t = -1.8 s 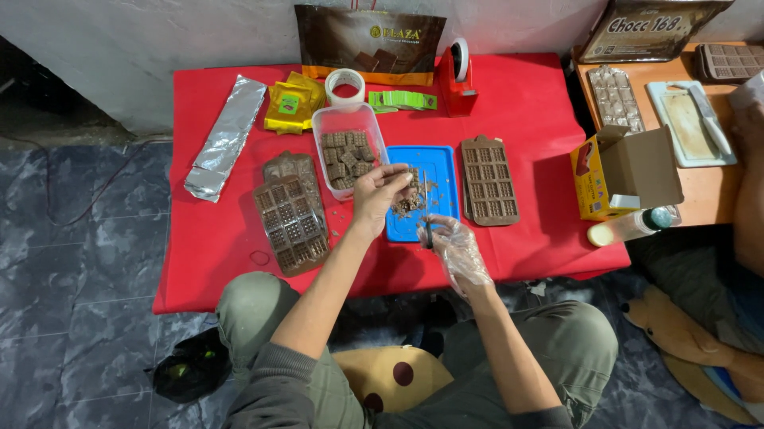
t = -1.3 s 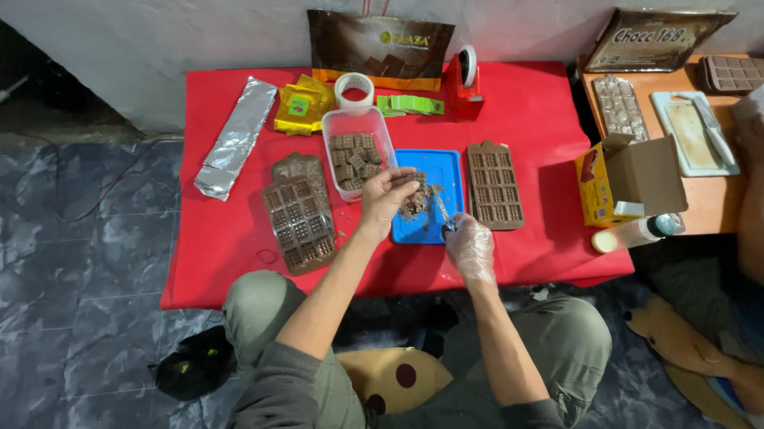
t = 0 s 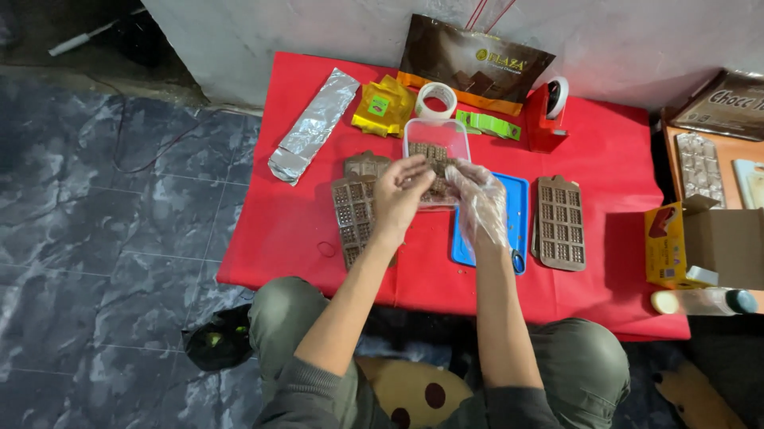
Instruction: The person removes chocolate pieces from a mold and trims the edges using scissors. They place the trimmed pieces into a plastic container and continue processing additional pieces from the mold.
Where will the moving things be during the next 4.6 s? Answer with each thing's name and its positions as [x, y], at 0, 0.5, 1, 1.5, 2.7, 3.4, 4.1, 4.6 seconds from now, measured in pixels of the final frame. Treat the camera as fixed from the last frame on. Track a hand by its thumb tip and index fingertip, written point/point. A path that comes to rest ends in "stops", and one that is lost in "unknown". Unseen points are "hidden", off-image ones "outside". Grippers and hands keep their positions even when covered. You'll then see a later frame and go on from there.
brown silicone chocolate mold: [358, 222] [358, 222] [358, 222] [367, 222] [407, 216] [491, 220] [497, 214] [500, 218]
left hand: [433, 173]/[422, 156] [408, 150]/[397, 140] [382, 154]/[373, 146] [365, 198]/[335, 180] [413, 178]/[379, 173] [488, 187]/[483, 186] [505, 201]/[497, 197] [505, 185]/[499, 193]
right hand: [446, 170]/[455, 162] [422, 148]/[428, 143] [414, 155]/[424, 148] [421, 145]/[427, 134] [498, 234]/[499, 225] [514, 216]/[516, 203] [510, 205]/[523, 188] [506, 209]/[522, 190]

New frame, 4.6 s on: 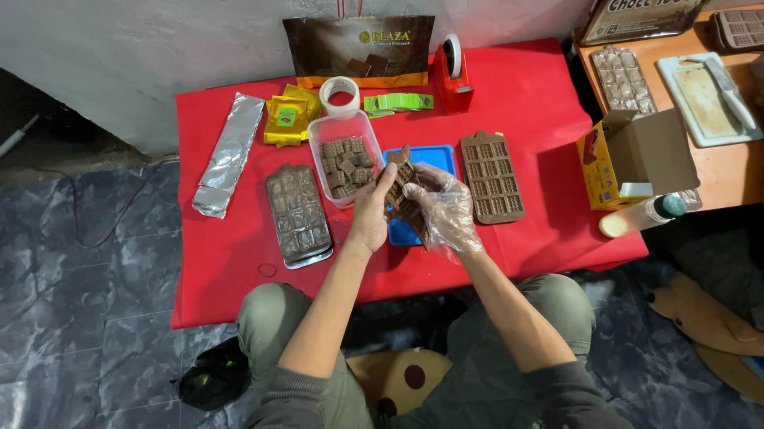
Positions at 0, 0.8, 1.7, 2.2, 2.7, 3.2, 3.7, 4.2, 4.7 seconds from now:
brown silicone chocolate mold: [405, 194] [404, 195] [407, 165] [409, 167] [405, 166] [395, 162] [376, 153] [398, 176] [397, 188]
left hand: [396, 162]/[402, 169] [406, 164]/[403, 169] [407, 158]/[406, 156] [416, 158]/[415, 154] [418, 157]/[414, 154] [384, 147]/[384, 148] [368, 133]/[370, 138] [378, 139]/[383, 144] [395, 166]/[395, 163]
right hand: [400, 185]/[414, 162] [409, 187]/[422, 168] [403, 156]/[422, 141] [412, 156]/[422, 147] [414, 148]/[417, 145] [420, 148]/[424, 144] [414, 180]/[416, 176] [414, 159]/[418, 149] [404, 167]/[421, 137]

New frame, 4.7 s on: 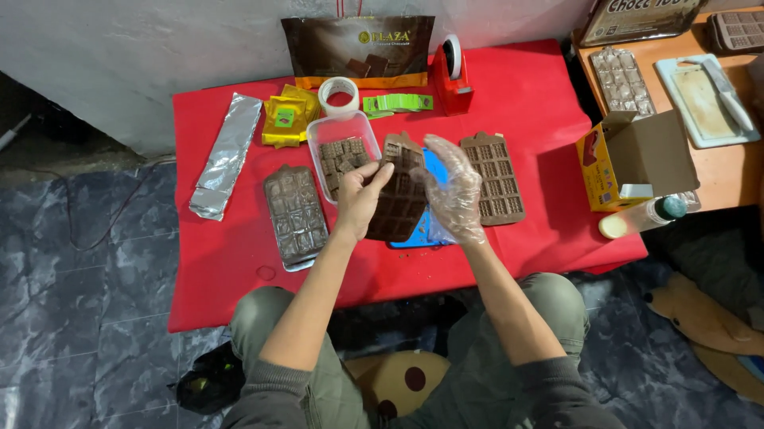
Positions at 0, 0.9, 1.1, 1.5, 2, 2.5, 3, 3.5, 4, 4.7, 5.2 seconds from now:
brown silicone chocolate mold: [398, 191] [397, 208] [397, 206] [388, 190] [385, 189] [383, 191] [388, 202] [388, 211] [387, 211] [387, 212] [385, 187]
left hand: [396, 168]/[395, 165] [406, 171]/[402, 167] [402, 171]/[398, 168] [383, 168]/[381, 160] [383, 166]/[373, 155] [382, 167]/[372, 155] [390, 174]/[389, 161] [395, 178]/[398, 168] [394, 179]/[398, 168] [394, 180]/[400, 169] [385, 170]/[382, 157]
right hand: [405, 170]/[423, 139] [395, 172]/[400, 155] [406, 165]/[410, 157] [425, 170]/[427, 166] [415, 165]/[413, 158] [418, 173]/[412, 166] [387, 181]/[399, 154] [392, 178]/[401, 163] [409, 164]/[410, 155] [394, 177]/[403, 166] [419, 165]/[419, 160]

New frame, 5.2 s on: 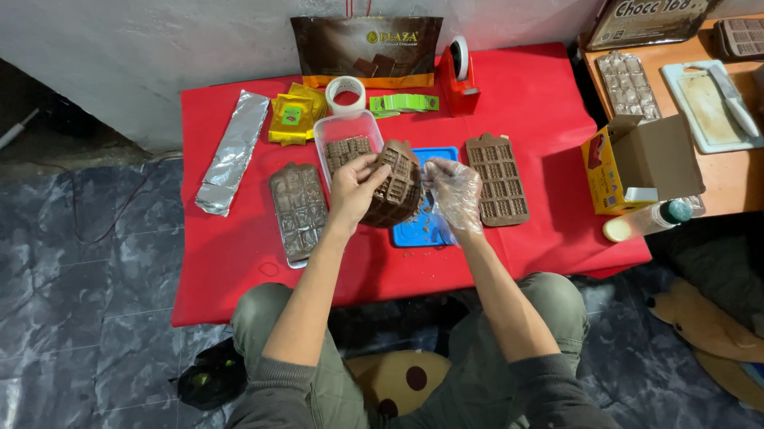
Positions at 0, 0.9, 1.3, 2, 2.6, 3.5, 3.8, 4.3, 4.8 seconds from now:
brown silicone chocolate mold: [393, 186] [396, 190] [402, 194] [403, 181] [397, 185] [396, 210] [396, 216] [397, 192] [392, 189]
left hand: [393, 168]/[390, 156] [394, 165]/[390, 163] [401, 170]/[394, 166] [392, 166]/[389, 164] [383, 159]/[379, 159] [406, 182]/[401, 172] [413, 186]/[408, 172] [393, 173]/[387, 159] [393, 166]/[385, 159]
right hand: [426, 165]/[426, 160] [390, 179]/[402, 162] [396, 173]/[406, 157] [419, 166]/[424, 162] [435, 154]/[433, 162] [393, 177]/[402, 157] [402, 179]/[409, 169] [430, 162]/[431, 154] [406, 178]/[417, 156]

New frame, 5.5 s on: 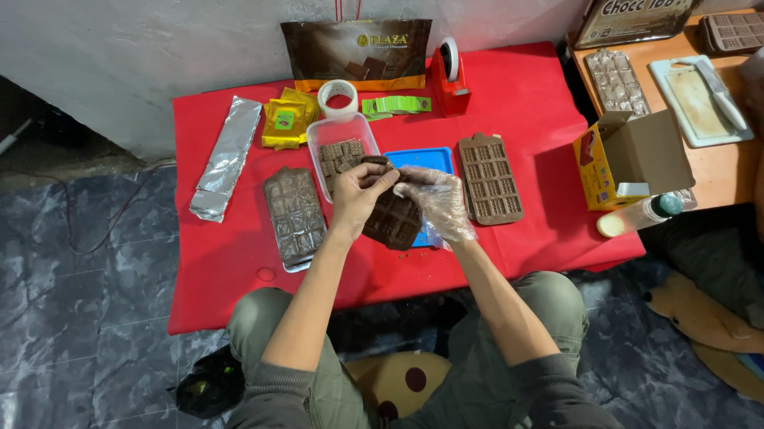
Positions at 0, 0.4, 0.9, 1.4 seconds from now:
right hand: [387, 186]/[394, 165] [424, 164]/[423, 164] [391, 180]/[404, 156] [389, 190]/[395, 174]

